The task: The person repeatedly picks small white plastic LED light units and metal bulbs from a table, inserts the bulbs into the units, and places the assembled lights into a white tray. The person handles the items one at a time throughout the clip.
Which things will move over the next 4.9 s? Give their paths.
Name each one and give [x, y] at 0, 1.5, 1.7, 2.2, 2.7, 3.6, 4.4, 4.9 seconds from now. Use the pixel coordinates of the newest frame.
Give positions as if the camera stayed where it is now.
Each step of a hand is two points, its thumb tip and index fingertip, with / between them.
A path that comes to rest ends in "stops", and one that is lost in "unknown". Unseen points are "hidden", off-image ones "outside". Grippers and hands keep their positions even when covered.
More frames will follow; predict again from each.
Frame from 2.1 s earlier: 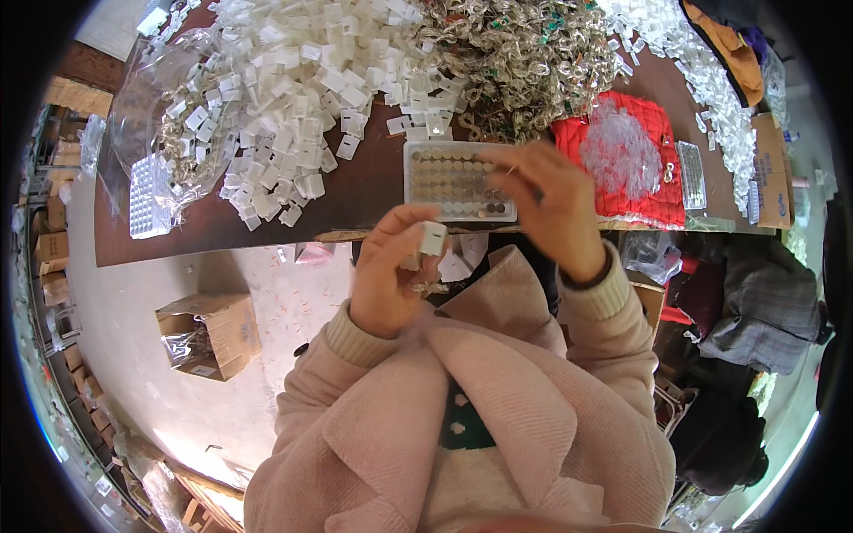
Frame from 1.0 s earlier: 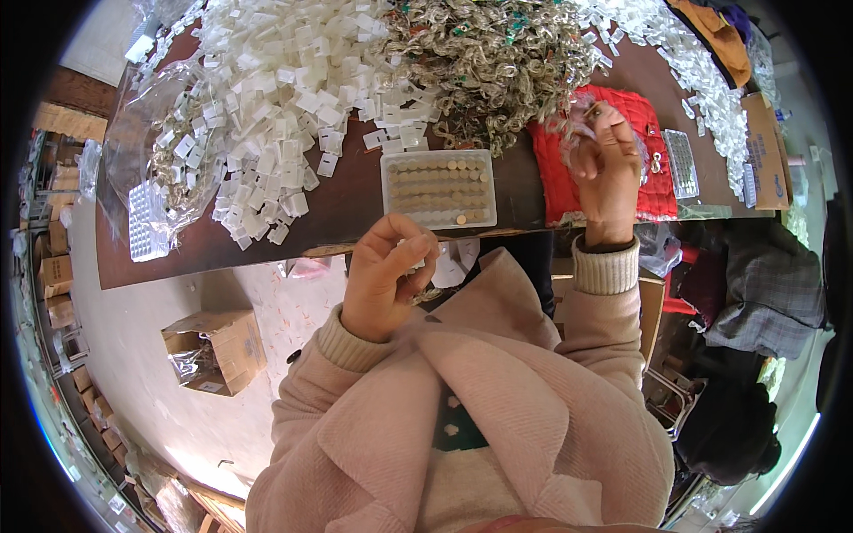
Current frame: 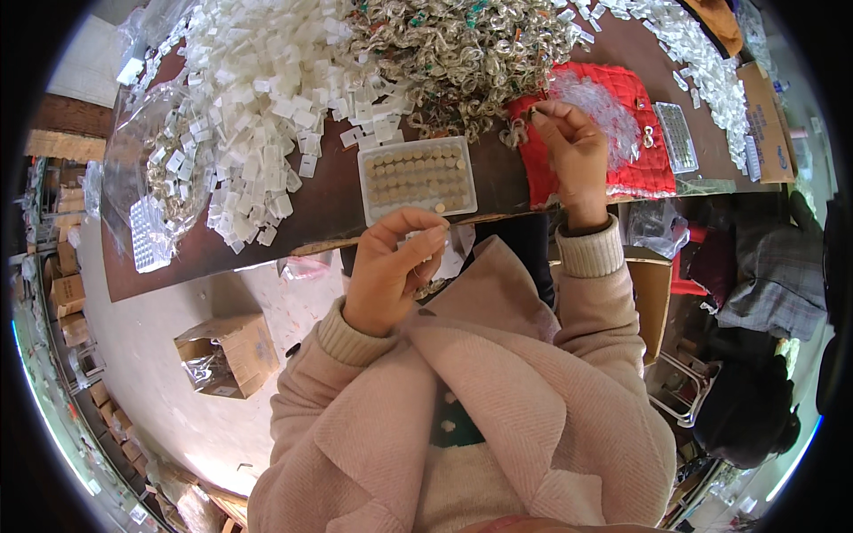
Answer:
assembled white LED light unit: hidden [363, 216] [353, 215] [324, 214] hidden hidden hidden [348, 272]
white hinged plastic LED housing: hidden hidden [356, 127] [399, 199] [385, 217] [369, 222] [364, 210] [361, 246]
metal ornament with LED bulb: [533, 115] [452, 208] [452, 200] [447, 171] [417, 199] [394, 233] [393, 272] [391, 285]
left hand: [436, 231]/[440, 226] [389, 201]/[392, 190] [361, 133]/[360, 115] [362, 207]/[366, 196] [399, 234]/[388, 200] [391, 243]/[372, 222] [368, 238]/[352, 221] [356, 268]/[351, 257]
right hand: [542, 117]/[539, 106] [450, 209]/[453, 190] [462, 202]/[467, 184] [461, 186]/[456, 165] [434, 213]/[425, 186] [413, 246]/[399, 218] [401, 245]/[403, 214] [460, 213]/[453, 197]

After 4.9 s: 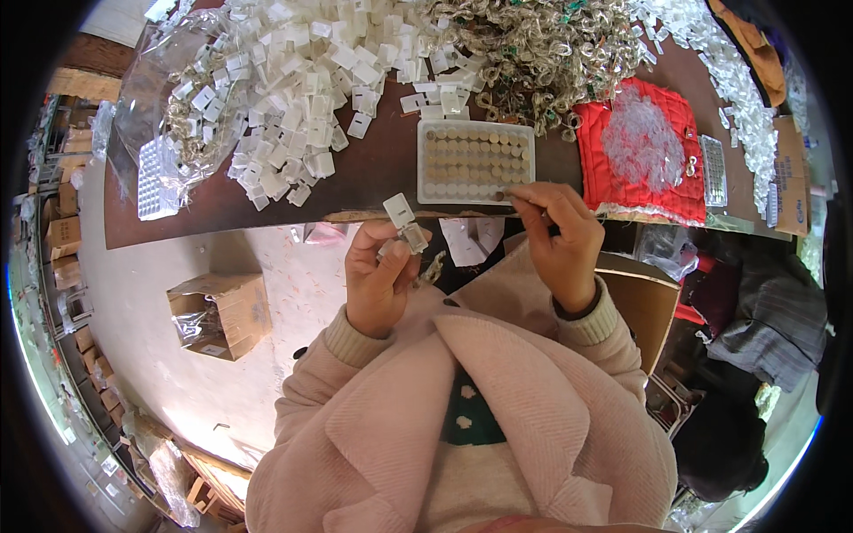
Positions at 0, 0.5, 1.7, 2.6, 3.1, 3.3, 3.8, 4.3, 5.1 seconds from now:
assembled white LED light unit: [386, 248] [410, 247] hidden hidden hidden hidden hidden hidden hidden
white hinged plastic LED housing: [405, 223] [436, 223] [465, 205] [467, 208] [459, 202] [468, 218] [456, 228] [451, 227] [482, 233]
metal ornament with LED bulb: [432, 269] [453, 273] [470, 266] [471, 273] [461, 280] [471, 283] [463, 282] [457, 275] [483, 272]
left hand: [397, 245]/[392, 232] [423, 242]/[422, 227] [453, 230]/[454, 212] [450, 228]/[457, 217] [447, 223]/[452, 211] [450, 232]/[458, 225] [440, 221]/[455, 211] [418, 226]/[452, 204] [462, 233]/[467, 222]
right hand: [517, 205]/[516, 188] [515, 202]/[504, 185] [498, 230]/[485, 222] [486, 230]/[489, 213] [475, 251]/[475, 212] [481, 206]/[467, 190] [472, 244]/[470, 230] [478, 254]/[468, 233] [609, 195]/[607, 186]

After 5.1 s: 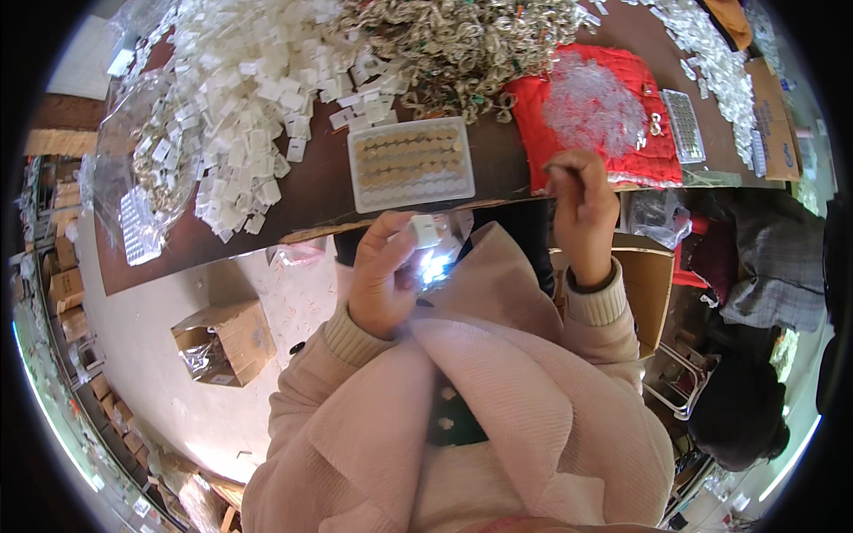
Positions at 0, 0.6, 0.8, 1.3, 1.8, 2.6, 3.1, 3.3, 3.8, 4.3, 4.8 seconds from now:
white hinged plastic LED housing: [425, 232] [419, 243] [412, 244] [414, 252] [149, 188] hidden hidden hidden hidden hidden hidden
metal ornament with LED bulb: [432, 270] [420, 281] [407, 284] [408, 285] hidden hidden hidden hidden hidden hidden hidden
white hinged plastic LED housing: hidden hidden hidden hidden hidden hidden [356, 198] [351, 201] [347, 203] [397, 213] [351, 199]
metal ornament with LED bulb: hidden hidden hidden hidden hidden hidden hidden hidden [450, 80] [434, 206] [385, 204]
left hand: [402, 236]/[411, 224] [408, 248]/[412, 230] [403, 250]/[405, 230] [402, 253]/[403, 244] [171, 163]/[161, 153] [318, 163]/[334, 154] [347, 213]/[362, 190] [340, 215]/[354, 197] [338, 217]/[352, 199] [411, 222]/[388, 191] [373, 217]/[353, 200]
right hand: [557, 170]/[552, 161] [447, 269]/[424, 243] [431, 261]/[414, 240] [430, 248]/[429, 240] [403, 107]/[391, 91] [394, 89]/[382, 83] [458, 104]/[447, 95] [439, 106]/[436, 100] [461, 90]/[450, 71] [437, 217]/[420, 194] [415, 216]/[403, 202]

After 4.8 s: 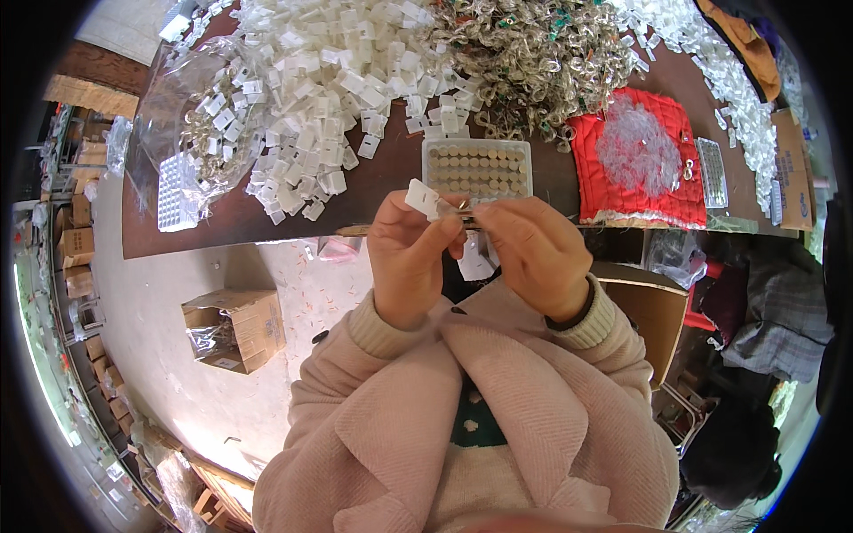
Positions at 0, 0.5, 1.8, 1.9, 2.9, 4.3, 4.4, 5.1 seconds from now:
white hinged plastic LED housing: [428, 201] [431, 211] [429, 178] [429, 178] [431, 174] [413, 194] stops
metal ornament with LED bulb: [465, 211] [474, 223] [440, 200] [440, 200] hidden [479, 228] [477, 229] [471, 225]
left hand: [447, 221]/[430, 202] [449, 235]/[436, 210] [432, 215]/[432, 189] [433, 214]/[433, 188] [438, 211]/[429, 185] [427, 223]/[399, 212] [426, 224]/[399, 214] [411, 222]/[401, 210]
right hand: [489, 226]/[486, 211] [478, 225]/[474, 212] [465, 228]/[458, 205] [465, 228]/[458, 205] [467, 220]/[461, 197] [457, 226]/[467, 185] [453, 226]/[462, 185] [450, 231]/[458, 192]

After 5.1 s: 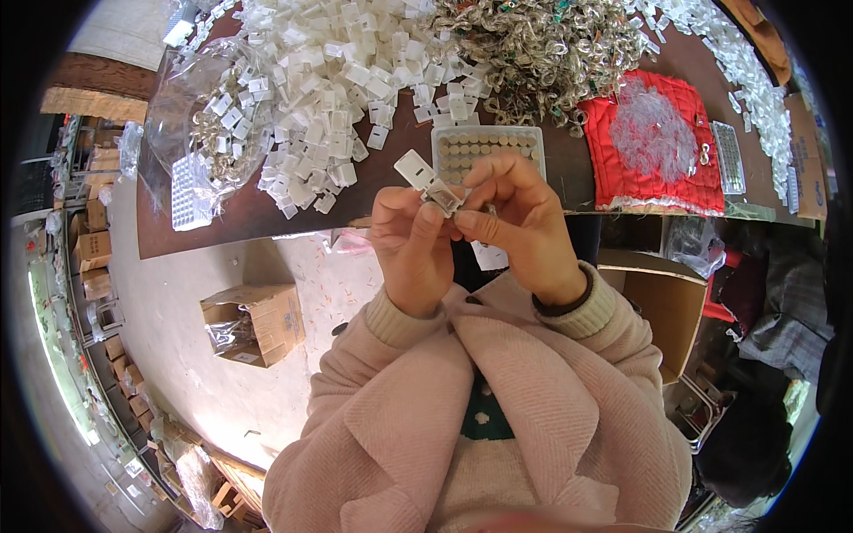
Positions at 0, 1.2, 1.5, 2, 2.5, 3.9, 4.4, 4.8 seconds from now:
white hinged plastic LED housing: [428, 183] [469, 204] [482, 197] [485, 203] [477, 199] [472, 197] [481, 225] [485, 228]
metal ornament with LED bulb: [482, 213] [486, 256] [498, 252] [493, 259] [489, 257] [484, 259] [488, 269] [492, 273]
left hand: [421, 211]/[410, 199] [454, 225]/[451, 209] [469, 222]/[469, 203] [470, 227]/[472, 209] [464, 220]/[466, 205] [454, 222]/[457, 210] [458, 222]/[474, 210] [455, 229]/[467, 215]
right hand: [460, 220]/[468, 180] [537, 181]/[533, 167] [505, 227]/[502, 204] [508, 228]/[501, 212] [517, 205]/[507, 186] [493, 224]/[488, 196] [486, 237]/[481, 218] [490, 230]/[483, 203]

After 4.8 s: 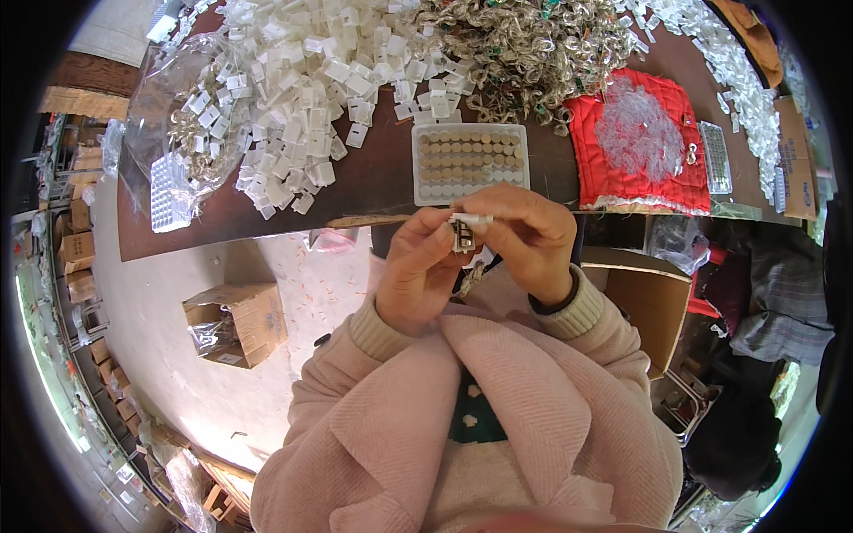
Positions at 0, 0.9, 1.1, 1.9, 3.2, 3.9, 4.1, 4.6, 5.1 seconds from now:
white hinged plastic LED housing: [467, 229] [451, 215] [451, 214] [450, 213] [448, 195] [444, 224] [442, 223] [429, 219] [476, 232]
metal ornament with LED bulb: [473, 274] [467, 258] [465, 259] [464, 256] [460, 266] [455, 273] [451, 270] [433, 266] [463, 271]
left hand: [435, 230]/[448, 216] [426, 219]/[440, 198] [427, 220]/[436, 202] [423, 216]/[436, 197] [427, 220]/[431, 202] [421, 221]/[440, 206] [420, 218]/[440, 202] [412, 214]/[424, 218] [461, 224]/[464, 223]
right hand: [471, 231]/[464, 203] [481, 232]/[472, 205] [475, 236]/[465, 216] [478, 221]/[468, 202] [457, 239]/[455, 209] [459, 242]/[454, 223] [457, 238]/[453, 223] [446, 237]/[440, 221] [617, 178]/[622, 167]

